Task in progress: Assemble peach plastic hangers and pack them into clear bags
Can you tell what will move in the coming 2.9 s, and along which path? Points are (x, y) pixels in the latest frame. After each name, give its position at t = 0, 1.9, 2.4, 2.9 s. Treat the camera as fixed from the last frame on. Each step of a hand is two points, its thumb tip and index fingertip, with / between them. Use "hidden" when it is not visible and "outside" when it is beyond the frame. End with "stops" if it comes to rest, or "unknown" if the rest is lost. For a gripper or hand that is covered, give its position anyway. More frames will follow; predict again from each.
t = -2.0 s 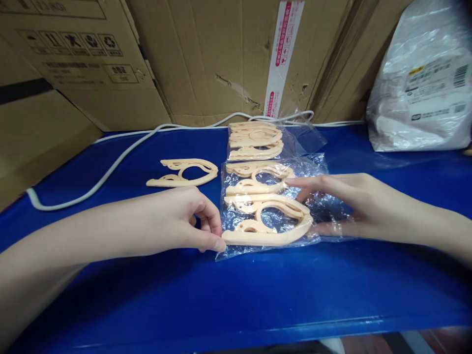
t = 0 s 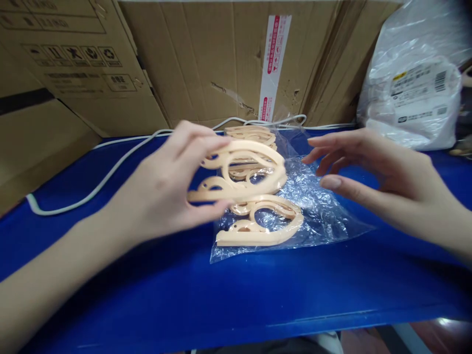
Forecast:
peach folding plastic hanger: (236, 172) hidden (331, 182) (281, 191)
left hand: (231, 195)/(228, 144) (249, 220)/(240, 145) (247, 218)/(238, 161) (246, 215)/(243, 172)

